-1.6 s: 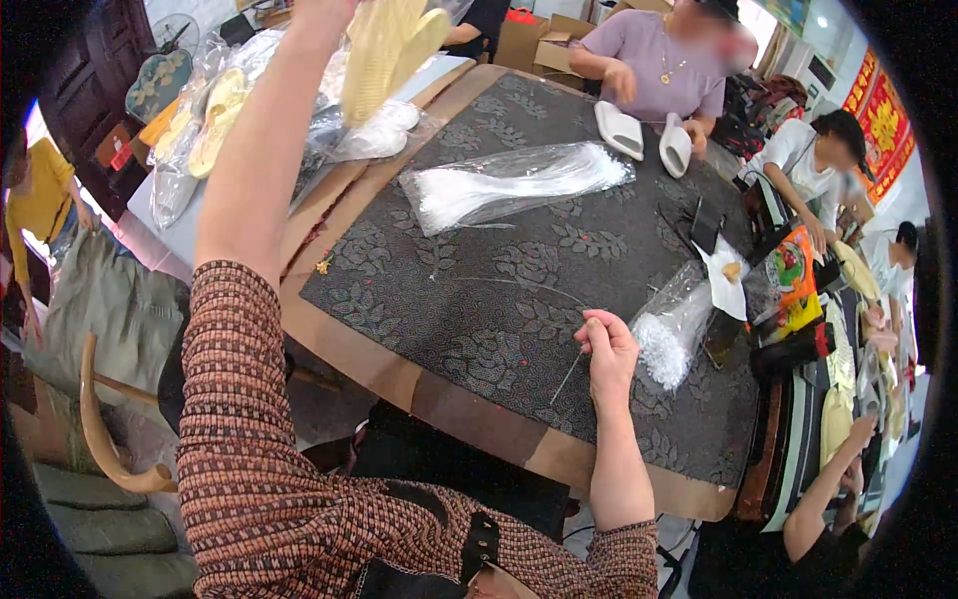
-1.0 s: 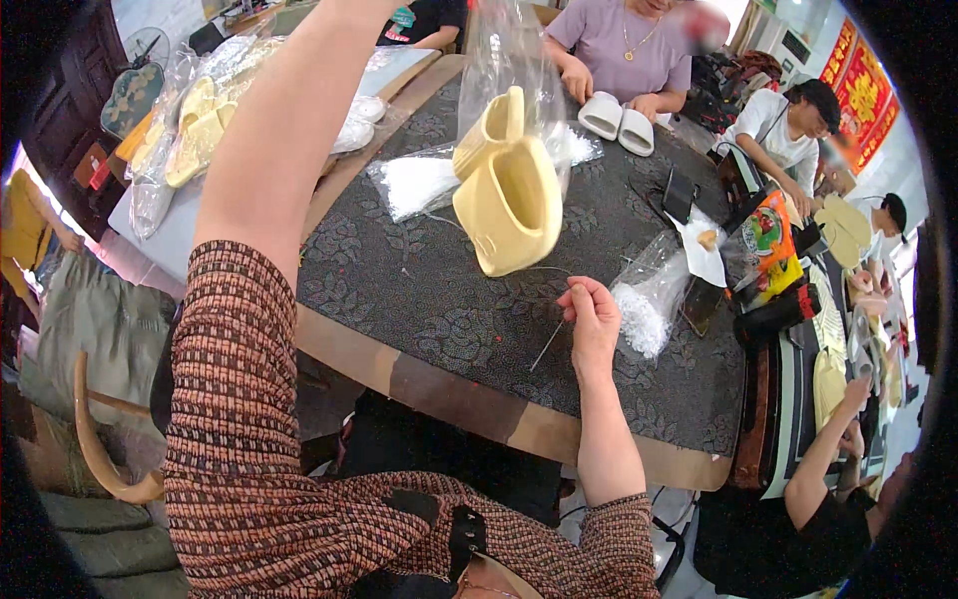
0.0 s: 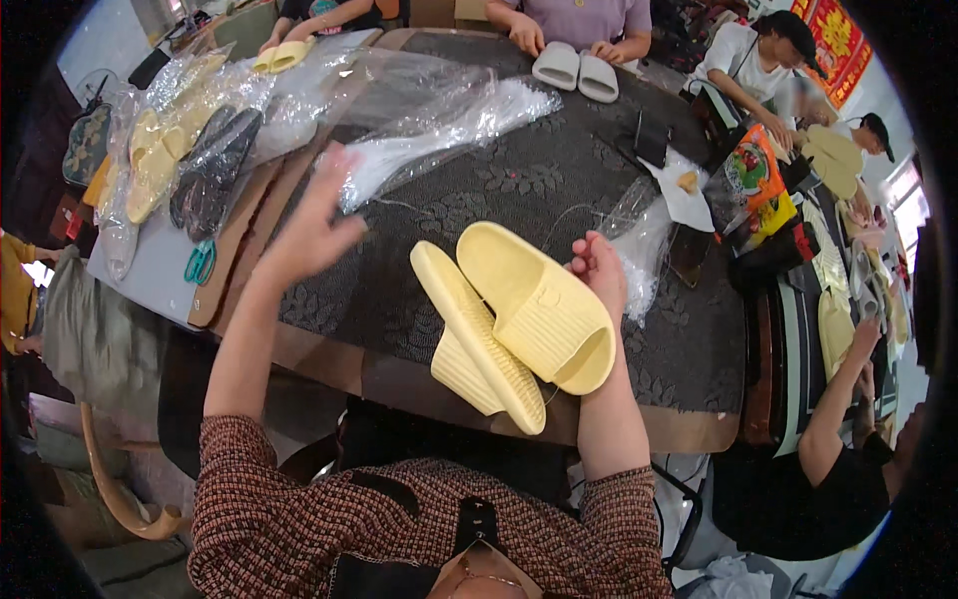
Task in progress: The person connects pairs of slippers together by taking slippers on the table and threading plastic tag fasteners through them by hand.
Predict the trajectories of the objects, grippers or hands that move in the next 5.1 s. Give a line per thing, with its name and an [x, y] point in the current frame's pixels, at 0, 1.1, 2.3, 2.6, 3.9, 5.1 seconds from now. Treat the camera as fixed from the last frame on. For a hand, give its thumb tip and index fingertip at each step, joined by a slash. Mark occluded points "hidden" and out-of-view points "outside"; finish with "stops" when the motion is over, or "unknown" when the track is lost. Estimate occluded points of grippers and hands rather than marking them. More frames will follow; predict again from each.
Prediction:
yellow slipper with size sticker: [476, 341] [470, 388] [477, 323] [490, 349] stops
plain yellow slipper: [536, 305] [542, 307] [421, 223] [430, 235] [446, 286] [446, 286]
thin plastic tag fastener: [576, 225] [581, 224] [610, 220] [593, 236] [463, 393] [457, 389]
left hand: [349, 218]/[353, 154] [433, 339]/[442, 324] [438, 238]/[447, 236] [395, 239]/[387, 213] [421, 386]/[420, 370] [417, 392]/[409, 384]
right hand: [598, 241]/[591, 238] [625, 228]/[615, 221] [672, 240]/[664, 230] [661, 237]/[653, 229] [511, 411]/[507, 399] [506, 384]/[505, 374]

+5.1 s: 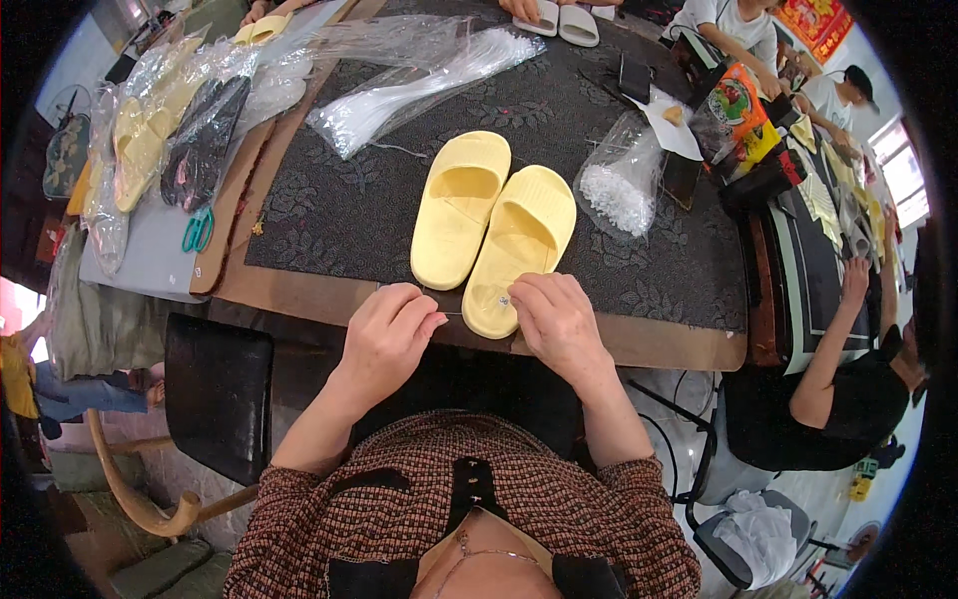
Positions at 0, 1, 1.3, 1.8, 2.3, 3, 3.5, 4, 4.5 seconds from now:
plain yellow slipper: [458, 208] [457, 196] stops
thin plastic tag fastener: [476, 310] [568, 189] [554, 166] [554, 160] [576, 172] [555, 175] [549, 163] [521, 122] [494, 129]
left hand: [437, 317]/[429, 308] [471, 239]/[464, 238] [478, 219]/[472, 218] [478, 219]/[472, 216] [482, 228]/[471, 225] stops
right hand: [524, 303]/[522, 291] [579, 213]/[576, 200] [562, 172]/[563, 169] [566, 162]/[562, 159] [581, 162]/[577, 156] [563, 175]/[563, 177] [556, 163]/[556, 166] [532, 134]/[528, 120] [497, 131]/[493, 127]

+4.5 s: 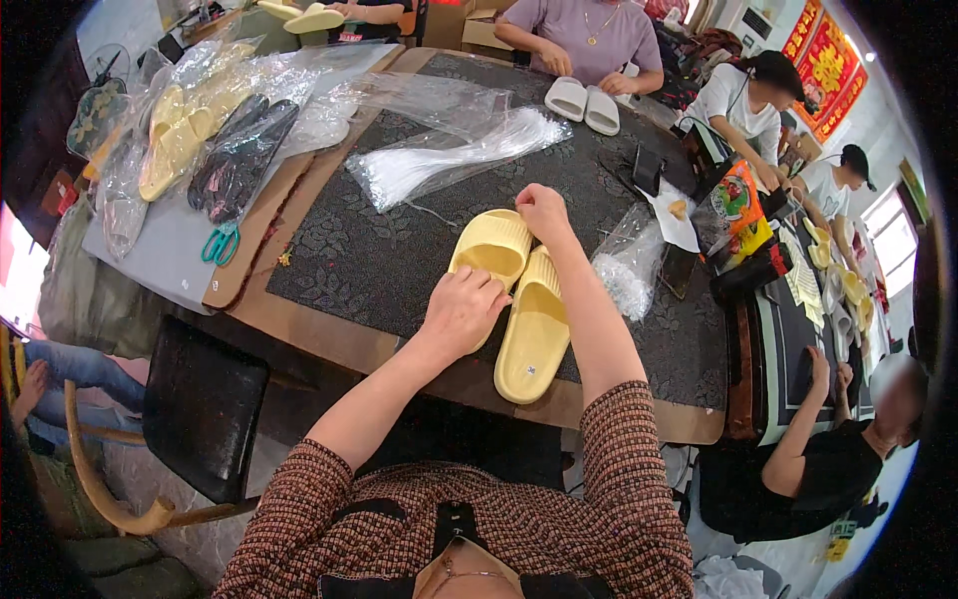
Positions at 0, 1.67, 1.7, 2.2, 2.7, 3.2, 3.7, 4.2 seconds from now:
plain yellow slipper: [486, 261] [487, 342] stops
thin plastic tag fastener: [518, 207] [524, 246] [523, 246] [518, 251] stops
left hand: [504, 300]/[496, 295] [513, 246]/[519, 247] stops
right hand: [521, 208]/[518, 204] [530, 253]/[529, 246] [529, 254]/[528, 246] stops

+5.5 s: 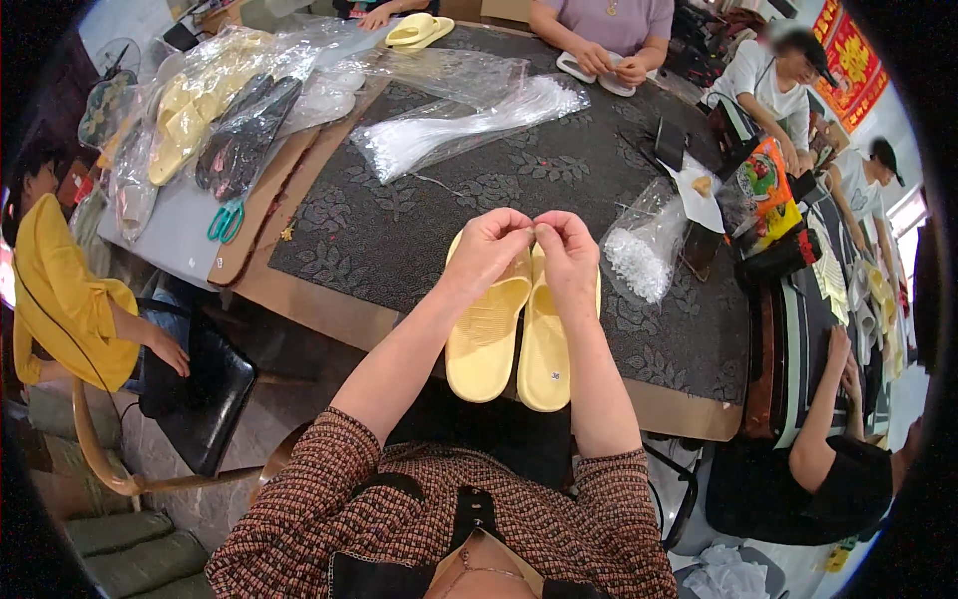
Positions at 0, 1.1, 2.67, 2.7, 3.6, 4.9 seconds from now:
yellow slipper with size sticker: [545, 332] [545, 332] [545, 332] [545, 332] [502, 296] [496, 300]
plain yellow slipper: [486, 320] [486, 320] [486, 320] [486, 320] [456, 262] [460, 264]
thin plastic tag fastener: [533, 226] [530, 225] [535, 232] [533, 232] [509, 185] [514, 194]
left hand: [529, 233]/[532, 234] [527, 233]/[534, 227] [527, 231]/[533, 238] [524, 229]/[530, 235] [502, 177]/[509, 178] [501, 179]/[510, 187]
right hand: [539, 227]/[537, 222] [538, 234]/[536, 224] [557, 230]/[557, 214] [562, 235]/[562, 219] [510, 204]/[516, 190] [521, 205]/[523, 203]

